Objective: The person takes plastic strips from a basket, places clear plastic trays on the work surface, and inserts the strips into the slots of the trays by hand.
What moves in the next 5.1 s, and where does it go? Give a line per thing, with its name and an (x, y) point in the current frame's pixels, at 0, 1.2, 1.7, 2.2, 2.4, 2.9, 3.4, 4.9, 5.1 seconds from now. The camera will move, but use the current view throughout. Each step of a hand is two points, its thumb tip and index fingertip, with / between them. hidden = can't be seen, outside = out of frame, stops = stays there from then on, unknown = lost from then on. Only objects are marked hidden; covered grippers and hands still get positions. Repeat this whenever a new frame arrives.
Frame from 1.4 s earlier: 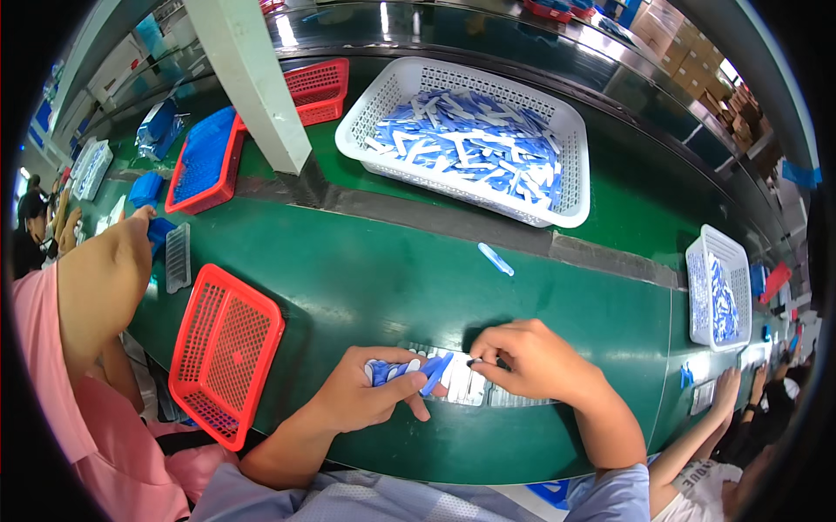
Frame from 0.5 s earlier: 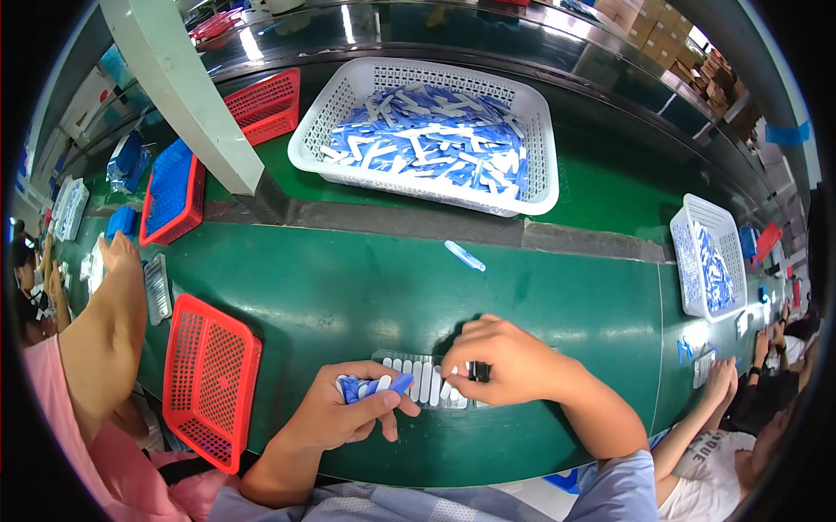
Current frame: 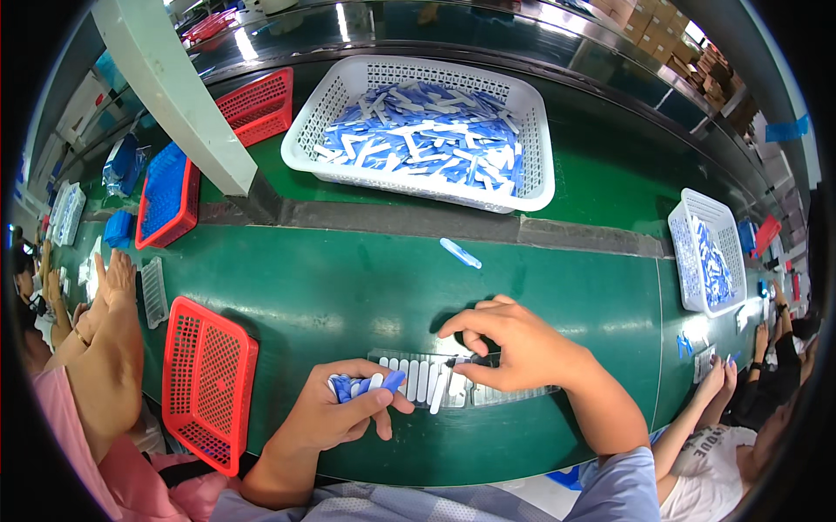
bunch of blue and white plastic strips: (362, 386) hidden (369, 387) (377, 393) (382, 393) (391, 393) (392, 403) (418, 416) (423, 430)
blue and white plastic strip: hidden hidden hidden (494, 349) (501, 386) (488, 379) stops
blue and white plastic strip: hidden hidden hidden hidden hidden hidden (496, 342) (498, 375) (498, 375)
right hand: (461, 377)/(449, 341) (452, 376)/(441, 301) (440, 360)/(442, 298) (507, 337)/(504, 334) (515, 373)/(511, 369) (494, 380)/(481, 342) (510, 356)/(513, 347) (500, 416)/(505, 396) (474, 416)/(476, 406)

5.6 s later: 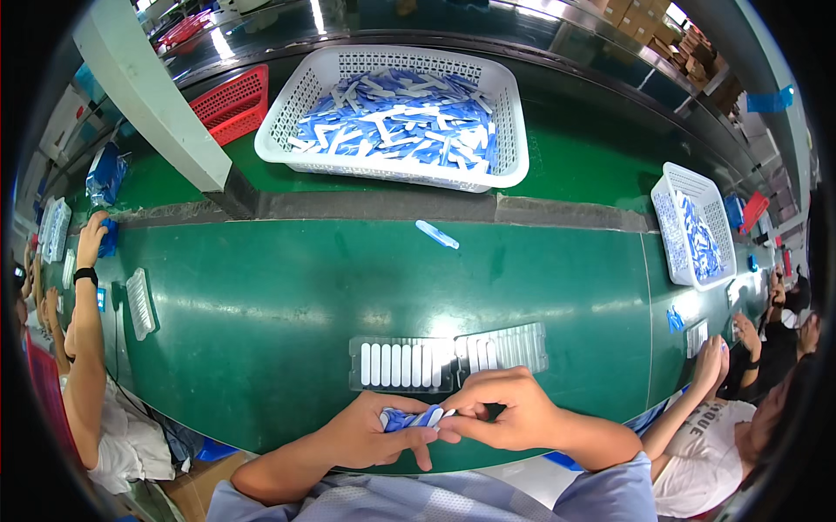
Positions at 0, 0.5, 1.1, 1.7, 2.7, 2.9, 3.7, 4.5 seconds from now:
bunch of blue and white plastic strips: (409, 419) (407, 419) (395, 411) (406, 414) (399, 416) (396, 409) (394, 405) (396, 402)
blue and white plastic strip: (440, 415) (439, 410) (447, 412) (448, 408) (459, 394) (518, 355) (528, 340) (521, 348)
left hand: (438, 431)/(453, 423) (436, 429)/(449, 428) (427, 412)/(436, 408) (438, 419)/(451, 418) (431, 428)/(448, 410) (425, 421)/(438, 391) (422, 415)/(429, 386) (425, 417)/(431, 383)
right hand: (453, 420)/(446, 412) (447, 418)/(448, 409) (468, 412)/(458, 387) (474, 395)/(463, 386) (487, 391)/(487, 385) (537, 350)/(535, 347) (525, 338)/(526, 336) (521, 337)/(532, 334)

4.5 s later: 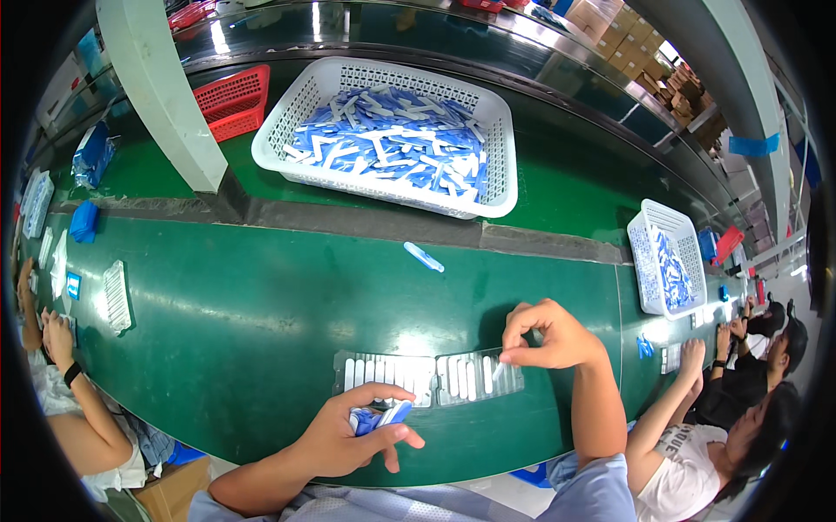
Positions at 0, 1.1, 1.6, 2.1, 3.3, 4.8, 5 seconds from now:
bunch of blue and white plastic strips: (378, 418) (385, 434) (383, 438) (382, 441) (383, 436) (360, 429) (358, 429)
blue and white plastic strip: hidden (484, 355) (488, 370) (491, 360) (489, 372) hidden hidden
left hand: (407, 433)/(412, 400) (416, 447)/(424, 439) (412, 449)/(422, 441) (410, 453)/(419, 443) (409, 448)/(418, 440) (394, 440)/(398, 431) (393, 440)/(395, 433)
right hand: (500, 359)/(510, 356) (504, 359)/(505, 360) (497, 364)/(514, 375) (497, 401)/(496, 373) (474, 385)/(485, 316) (412, 442)/(418, 424) (411, 443)/(410, 425)

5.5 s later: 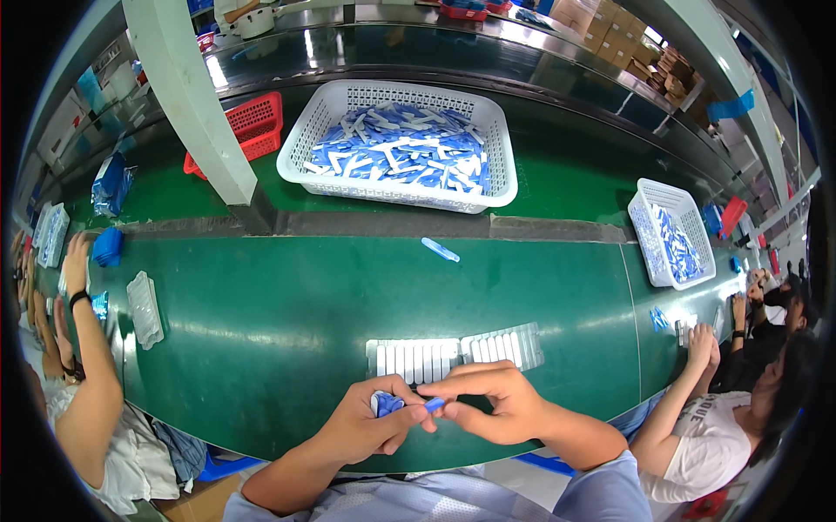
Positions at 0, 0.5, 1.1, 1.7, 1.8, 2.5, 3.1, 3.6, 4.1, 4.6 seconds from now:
bunch of blue and white plastic strips: (392, 405) (389, 407) (339, 427) (334, 408) (336, 408) (345, 410) (326, 418) (379, 452) (417, 450) hidden
clear slotted plastic tray: (413, 363) (413, 363) (413, 363) (413, 363) (413, 363) (413, 363) (413, 363) (289, 378) (177, 365) (142, 371)
clear slotted plastic tray: (502, 351) (502, 351) (502, 351) (502, 351) (502, 351) (502, 351) (397, 382) (387, 373) (243, 364) (184, 367)
blue and white plastic strip: (435, 405) (535, 328) hidden hidden hidden hidden hidden hidden hidden hidden
blue and white plastic strip: hidden hidden (440, 359) (420, 367) (418, 377) (415, 375) (415, 375) hidden hidden hidden
blue and white plastic strip: hidden hidden hidden hidden hidden (443, 353) (428, 381) hidden hidden hidden
left hand: (423, 409)/(420, 413) (416, 412)/(412, 417) (375, 437)/(383, 425) (346, 402)/(370, 391) (348, 403)/(374, 391) (365, 408)/(386, 400) (353, 418)/(371, 412) (402, 458)/(424, 449) (431, 469)/(446, 468) (448, 468)/(440, 476)
right hand: (442, 413)/(426, 395) (546, 342)/(546, 336) (458, 364)/(451, 364) (428, 367)/(411, 337) (428, 370)/(406, 334) (455, 346)/(453, 344) (442, 401)/(421, 346) (434, 398)/(414, 341) (281, 391)/(258, 342) (188, 382)/(173, 338)

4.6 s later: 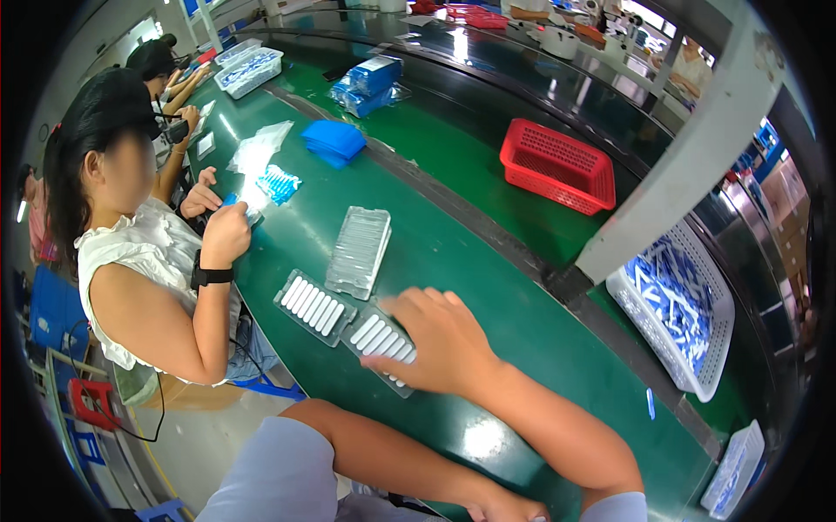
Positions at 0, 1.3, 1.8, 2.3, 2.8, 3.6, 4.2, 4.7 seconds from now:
bunch of blue and white plastic strips: hidden (532, 393) (519, 401) (517, 390) (511, 385) (522, 414) (522, 417) (510, 401)
clear slotted plastic tray: (358, 252) (585, 428) (582, 420) stops
clear slotted plastic tray: (358, 254) (613, 440) (617, 461) (651, 449) stops
blue and white plastic strip: hidden hidden hidden (556, 395) (560, 407) (586, 408) stops
blue and white plastic strip: hidden hidden hidden hidden hidden (568, 423) (569, 426) (590, 409)
left hand: outside (561, 400)/(567, 399) (547, 400)/(554, 408) (546, 393)/(551, 405) (538, 380)/(550, 381) (546, 425)/(550, 431) (544, 429)/(548, 433) (539, 410)/(539, 414)
right hand: (376, 365)/(389, 309) (610, 472)/(647, 419) (599, 478)/(617, 443) (585, 411)/(593, 404) (543, 438)/(560, 420) (575, 422)/(578, 422) (576, 423)/(576, 423) (604, 408)/(589, 408)

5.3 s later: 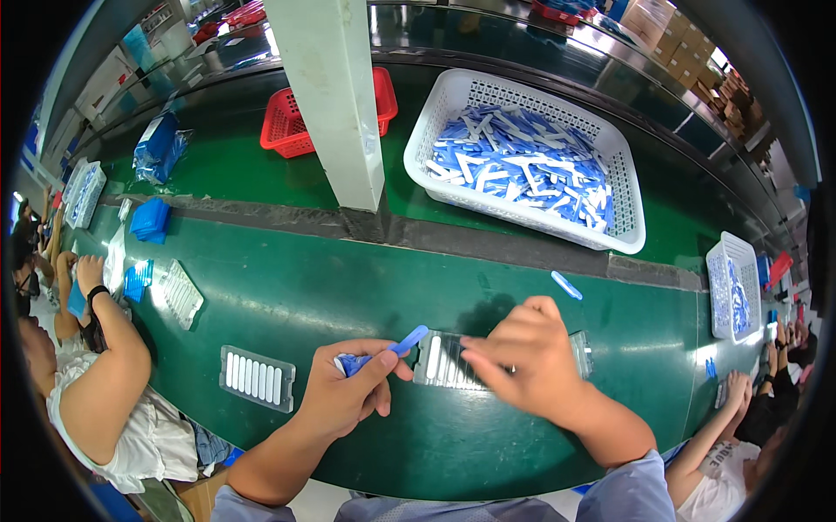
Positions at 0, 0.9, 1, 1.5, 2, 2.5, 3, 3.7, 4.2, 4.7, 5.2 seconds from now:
bunch of blue and white plastic strips: (363, 361) (369, 361) (374, 364) (379, 368) (399, 382) (382, 369) (383, 375) (404, 389) (395, 376) (413, 398) (405, 387)
blue and white plastic strip: (410, 341) (461, 353) (456, 358) stops
blue and white plastic strip: hidden hidden hidden hidden (431, 381) (464, 334) (474, 361) (468, 361) stops
blue and white plastic strip: hidden hidden hidden hidden hidden hidden hidden hidden hidden (441, 373) (482, 363)
left hand: (390, 354)/(403, 355) (397, 366)/(412, 344) (400, 373)/(416, 349) (400, 385)/(421, 354) (424, 396)/(442, 371) (405, 368)/(420, 352) (409, 383)/(427, 364) (423, 407)/(446, 380) (419, 393)/(439, 364) (434, 415)/(458, 392) (426, 405)/(445, 375)
right hand: (474, 359)/(469, 346) (473, 366)/(484, 362) (462, 395)/(466, 372) (500, 345)/(481, 302) (449, 392)/(446, 377) (486, 341)/(490, 335) (492, 352)/(494, 348) (448, 387)/(450, 377) (480, 400)/(481, 382) (460, 370)/(470, 368) (487, 403)/(491, 378)

